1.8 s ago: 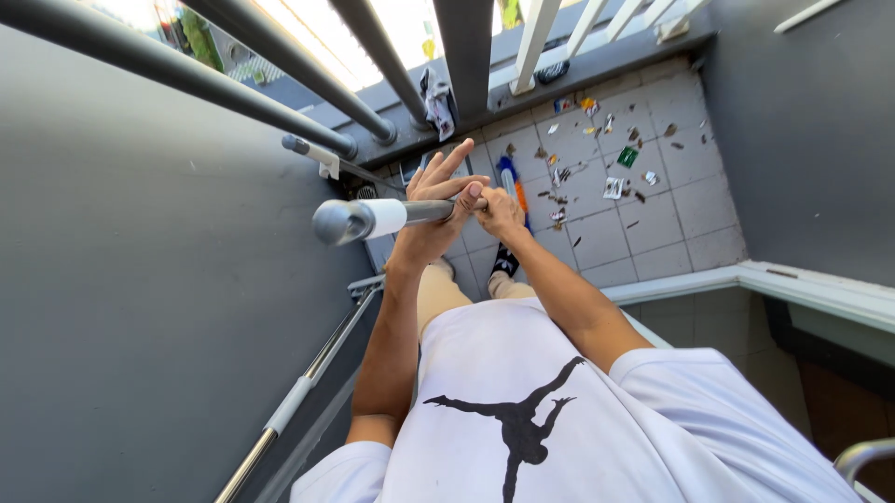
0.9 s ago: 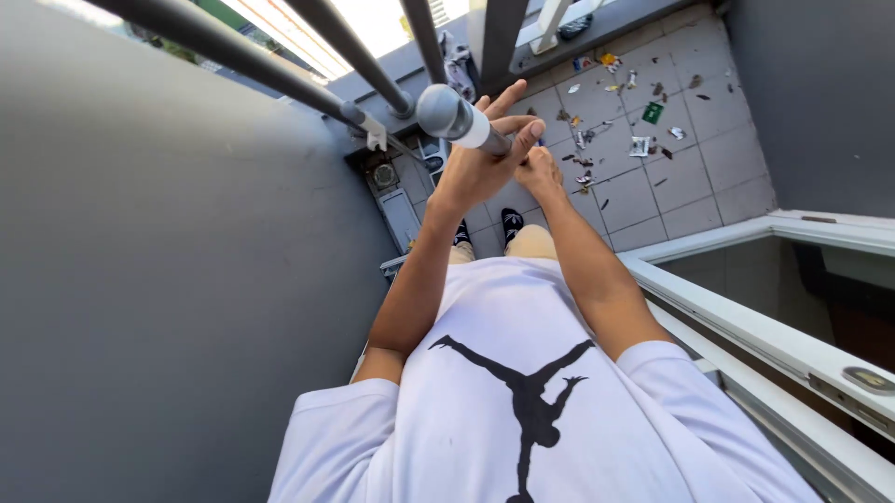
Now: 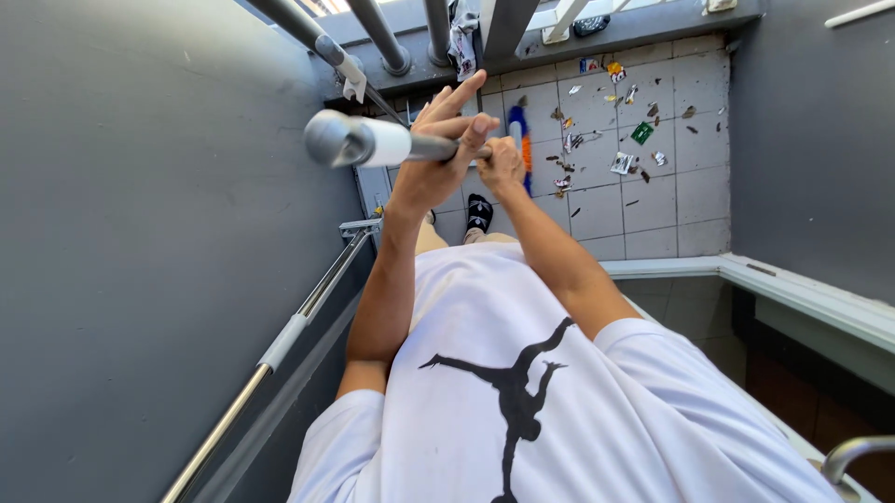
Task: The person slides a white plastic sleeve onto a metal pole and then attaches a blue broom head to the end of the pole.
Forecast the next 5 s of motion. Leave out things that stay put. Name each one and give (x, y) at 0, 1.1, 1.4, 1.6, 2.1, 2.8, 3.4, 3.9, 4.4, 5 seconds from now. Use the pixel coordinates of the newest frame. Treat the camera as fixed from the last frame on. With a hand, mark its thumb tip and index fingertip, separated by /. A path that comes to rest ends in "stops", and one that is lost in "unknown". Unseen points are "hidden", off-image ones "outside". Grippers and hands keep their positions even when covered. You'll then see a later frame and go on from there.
broom with grey pole and blue head: (468, 149) (451, 158) (470, 144) (460, 151) (464, 147) (465, 155) (431, 164) (412, 159) (432, 152) (433, 140)
left hand: (482, 125)/(493, 127) (456, 124)/(469, 115) (478, 109)/(487, 105) (465, 110)/(477, 111) (473, 108)/(483, 104) (484, 122)/(495, 119) (440, 139)/(455, 124) (404, 125)/(427, 118) (419, 123)/(438, 112) (430, 107)/(445, 88)
right hand: (476, 156)/(485, 153) (473, 168)/(479, 161) (486, 154)/(492, 153) (475, 158)/(480, 155) (478, 164)/(485, 154) (475, 164)/(483, 151) (448, 166)/(459, 157) (437, 165)/(443, 149) (459, 160)/(465, 151) (459, 155)/(463, 145)

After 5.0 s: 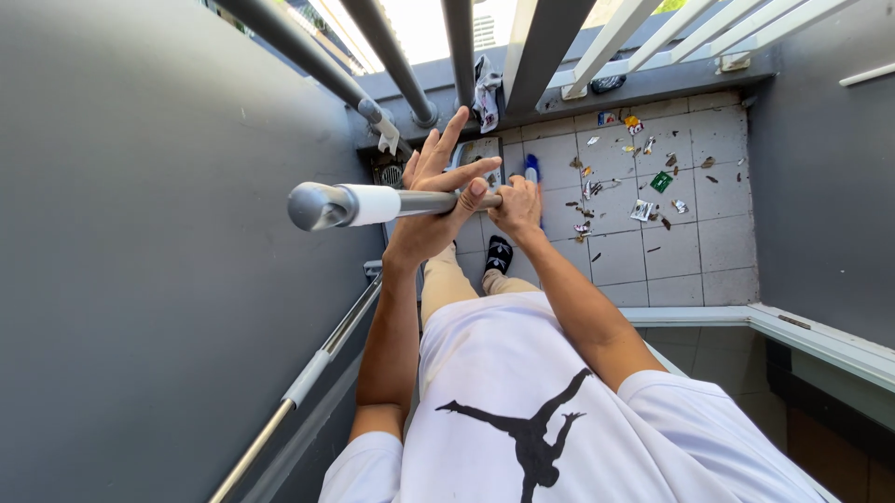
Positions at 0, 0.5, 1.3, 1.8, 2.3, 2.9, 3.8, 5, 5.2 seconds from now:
broom with grey pole and blue head: (473, 201) (477, 196) (464, 190) (487, 200) (506, 196) (494, 188) (489, 198) (506, 198) (480, 206)
left hand: (485, 190)/(496, 167) (495, 184)/(503, 171) (474, 170)/(488, 159) (502, 184)/(514, 168) (540, 190)/(556, 172) (529, 176)/(537, 165) (526, 187)/(522, 174) (534, 209)/(529, 186) (503, 202)/(503, 194)
right hand: (492, 207)/(495, 198) (484, 195)/(486, 190) (474, 197)/(479, 195) (495, 198)/(500, 199) (500, 198)/(509, 193) (494, 192)/(499, 184) (496, 200)/(499, 187) (509, 198)/(515, 177) (498, 201)/(505, 186)

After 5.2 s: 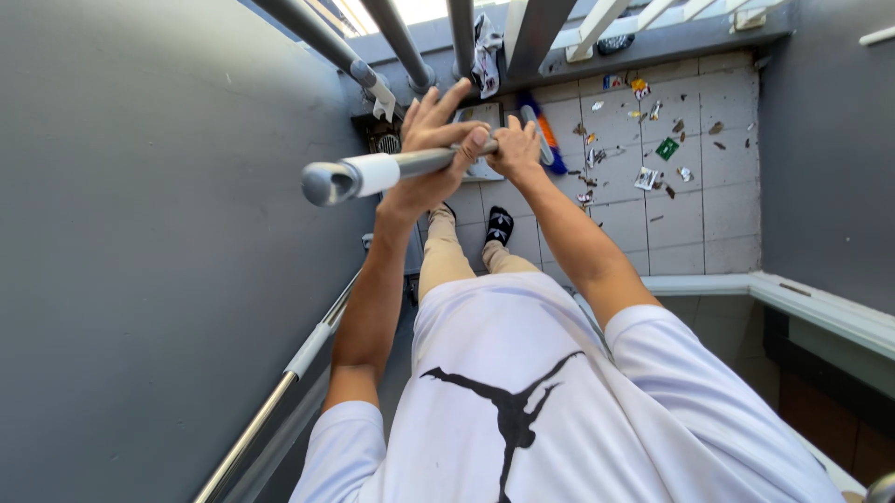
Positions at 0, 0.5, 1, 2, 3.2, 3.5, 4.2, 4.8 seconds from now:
broom with grey pole and blue head: (468, 152) (464, 167) (466, 161) (464, 159) (445, 172) (444, 178) (467, 201) (559, 233)
left hand: (485, 133)/(488, 128) (500, 166)/(500, 133) (504, 152)/(508, 123) (492, 139)/(507, 123) (473, 169)/(487, 151) (442, 172)/(465, 150) (448, 179)/(475, 157) (590, 221)/(605, 204)
right hand: (490, 154)/(497, 139) (484, 170)/(486, 160) (489, 164)/(488, 138) (484, 151)/(495, 117) (452, 152)/(462, 122) (464, 163)/(476, 137) (478, 190)/(477, 164) (559, 230)/(560, 213)

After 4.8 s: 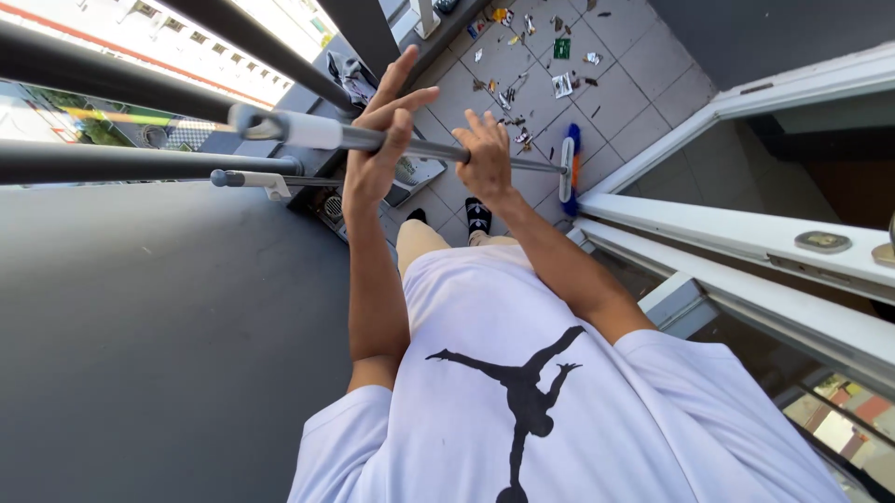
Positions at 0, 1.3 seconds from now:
broom with grey pole and blue head: (441, 151) (405, 130)
left hand: (407, 123)/(430, 98) (350, 87)/(379, 78)
right hand: (463, 148)/(456, 132) (418, 130)/(432, 143)

